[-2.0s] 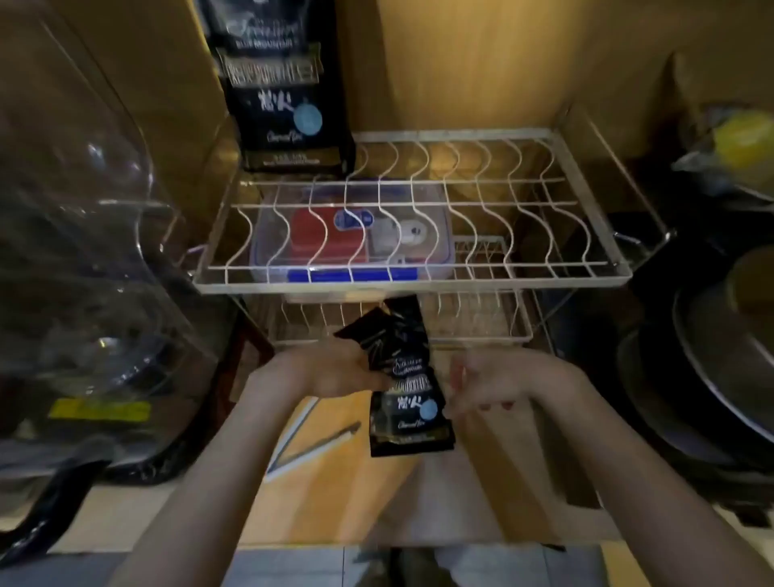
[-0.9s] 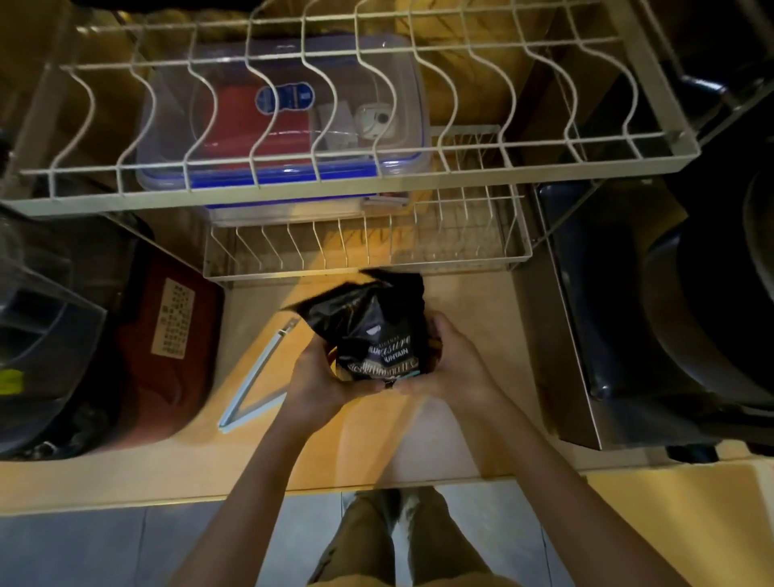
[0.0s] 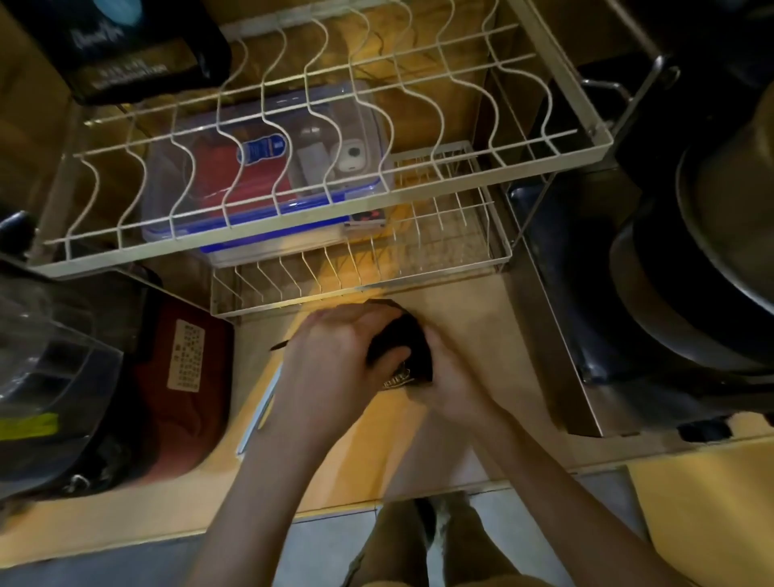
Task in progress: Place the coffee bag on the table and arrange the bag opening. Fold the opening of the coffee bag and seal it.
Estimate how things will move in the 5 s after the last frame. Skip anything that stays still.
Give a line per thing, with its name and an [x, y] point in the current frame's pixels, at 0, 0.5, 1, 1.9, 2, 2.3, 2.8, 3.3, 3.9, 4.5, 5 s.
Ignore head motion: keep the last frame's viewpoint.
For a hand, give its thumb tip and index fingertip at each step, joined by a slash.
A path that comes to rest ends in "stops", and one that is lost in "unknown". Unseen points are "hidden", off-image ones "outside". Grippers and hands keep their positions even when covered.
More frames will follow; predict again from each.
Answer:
opened black coffee bag: [393, 344] [394, 355] [386, 363] [385, 356] [390, 358] [397, 370] [387, 357] [381, 350] [388, 341] [431, 291] [404, 339]
left hand: [404, 349]/[396, 316] [393, 335]/[397, 323] [384, 322]/[386, 316] [378, 311]/[385, 300] [384, 315]/[386, 307] [405, 319]/[405, 312] [392, 310]/[402, 295] [367, 354]/[311, 262] [412, 398]/[383, 339] [408, 364]/[388, 342] [424, 369]/[379, 318]
right hand: [396, 383]/[402, 316] [424, 350]/[414, 342] [424, 344]/[414, 340] [425, 391]/[426, 384] [427, 390]/[424, 381] [438, 389]/[432, 388] [389, 382]/[383, 312] [401, 361]/[396, 330] [406, 347]/[401, 313] [335, 340]/[331, 342] [375, 295]/[379, 292]

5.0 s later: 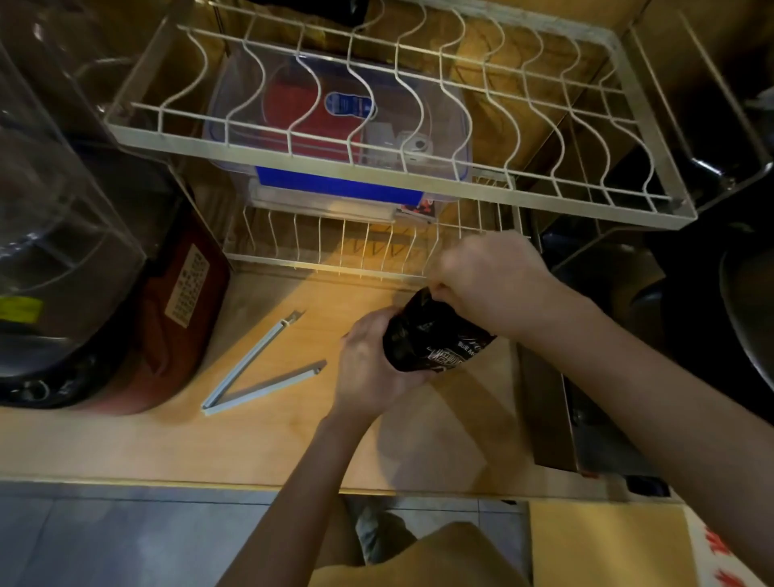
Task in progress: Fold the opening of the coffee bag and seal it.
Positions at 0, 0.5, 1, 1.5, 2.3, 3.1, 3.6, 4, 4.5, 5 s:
opened black coffee bag: [435, 335] [436, 339] [432, 342] [435, 344] [435, 343] [441, 344] [433, 333] [434, 322] [374, 321] [403, 319]
left hand: [441, 369]/[404, 309] [426, 384]/[393, 321] [423, 372]/[386, 317] [426, 365]/[402, 321] [396, 355]/[388, 332] [426, 342]/[421, 334] [409, 336]/[403, 333] [422, 311]/[421, 301] [336, 296]/[359, 283] [389, 298]/[387, 293]
right hand: [431, 284]/[433, 282] [422, 279]/[419, 273] [450, 317]/[434, 316] [454, 328]/[441, 330] [441, 313]/[436, 323] [433, 308]/[415, 292] [438, 296]/[432, 288] [436, 281]/[420, 258] [411, 384]/[421, 303] [408, 380]/[434, 299]

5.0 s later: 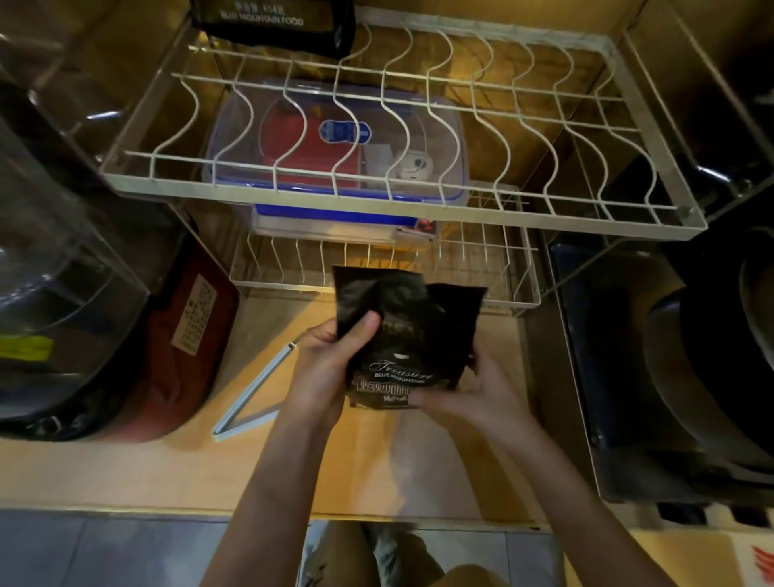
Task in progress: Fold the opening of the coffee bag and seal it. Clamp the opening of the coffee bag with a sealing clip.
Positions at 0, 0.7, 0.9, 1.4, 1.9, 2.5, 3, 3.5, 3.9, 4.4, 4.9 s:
opened black coffee bag: [403, 343] [402, 325] [402, 322] [407, 327] [406, 347] [404, 356] stops
light blue sealing clip: [252, 401] [252, 401] [252, 401] [252, 401] [252, 401] [252, 401] [252, 401] [271, 394] [270, 371] [362, 317] [415, 317]
left hand: [387, 322]/[387, 316] [386, 302]/[390, 304] [377, 290]/[392, 299] [368, 289]/[385, 300] [398, 334]/[387, 302] [384, 321]/[387, 311] [374, 338]/[370, 303] [264, 438]/[252, 409] [245, 402]/[252, 394] [331, 335]/[339, 317] [384, 330]/[386, 285]
right hand: [410, 405]/[435, 321] [431, 321]/[429, 313] [444, 308]/[435, 318] [454, 310]/[462, 269] [444, 343]/[437, 306] [443, 333]/[439, 318] [447, 330]/[440, 315] [442, 321]/[436, 305] [444, 322]/[437, 306] [443, 325]/[437, 310] [438, 320]/[437, 307]

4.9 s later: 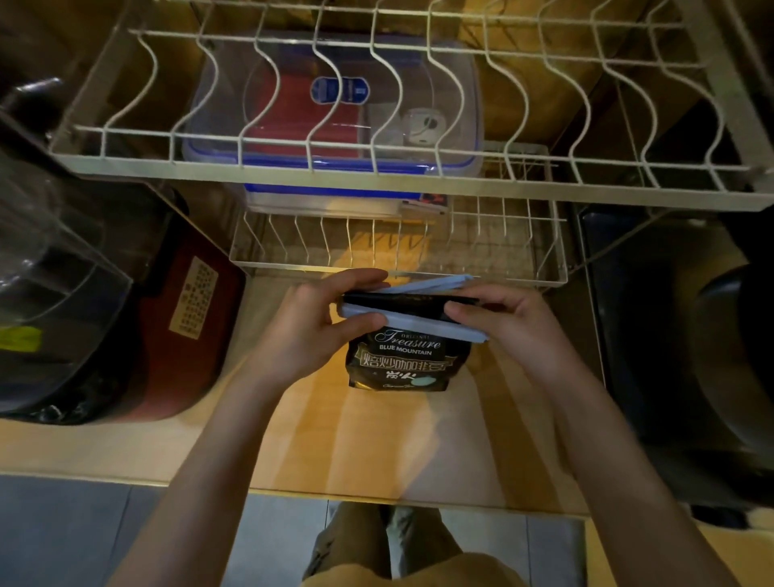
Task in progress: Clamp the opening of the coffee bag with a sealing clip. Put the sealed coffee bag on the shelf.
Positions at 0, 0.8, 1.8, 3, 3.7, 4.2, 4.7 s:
opened black coffee bag: [405, 344] [408, 348] [437, 352] [418, 352] [423, 336] [481, 188] hidden
light blue sealing clip: [411, 307] [420, 309] [442, 309] [431, 316] [444, 293] hidden hidden
left hand: [385, 317]/[388, 266] [381, 314]/[387, 286] [464, 322]/[473, 298] [433, 344]/[402, 231] [381, 392]/[378, 323] [358, 358]/[347, 206] unknown
right hand: [446, 304]/[443, 290] [468, 322]/[482, 267] [471, 325]/[473, 297] [427, 403]/[434, 340] [445, 400]/[452, 337] [528, 375]/[549, 196] unknown

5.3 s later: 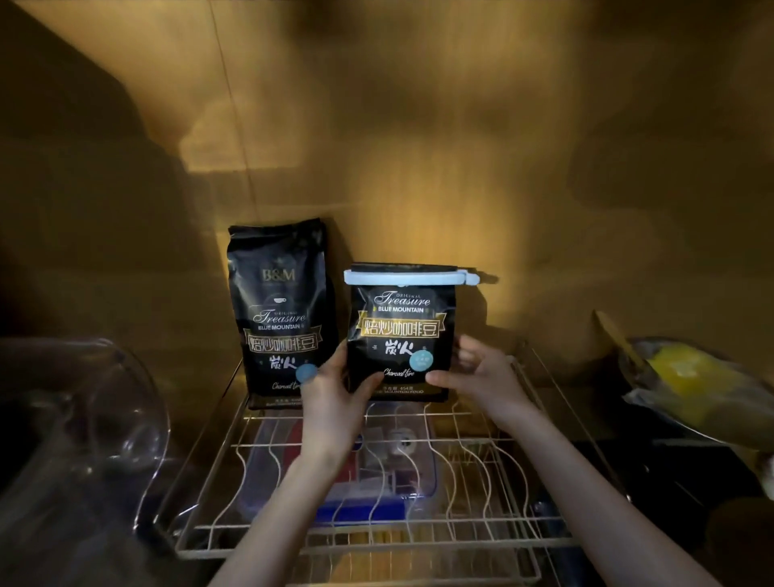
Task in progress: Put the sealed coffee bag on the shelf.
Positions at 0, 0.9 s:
left hand: [381, 373]/[358, 331] [401, 387]/[374, 325]
right hand: [427, 380]/[429, 341] [414, 367]/[432, 321]

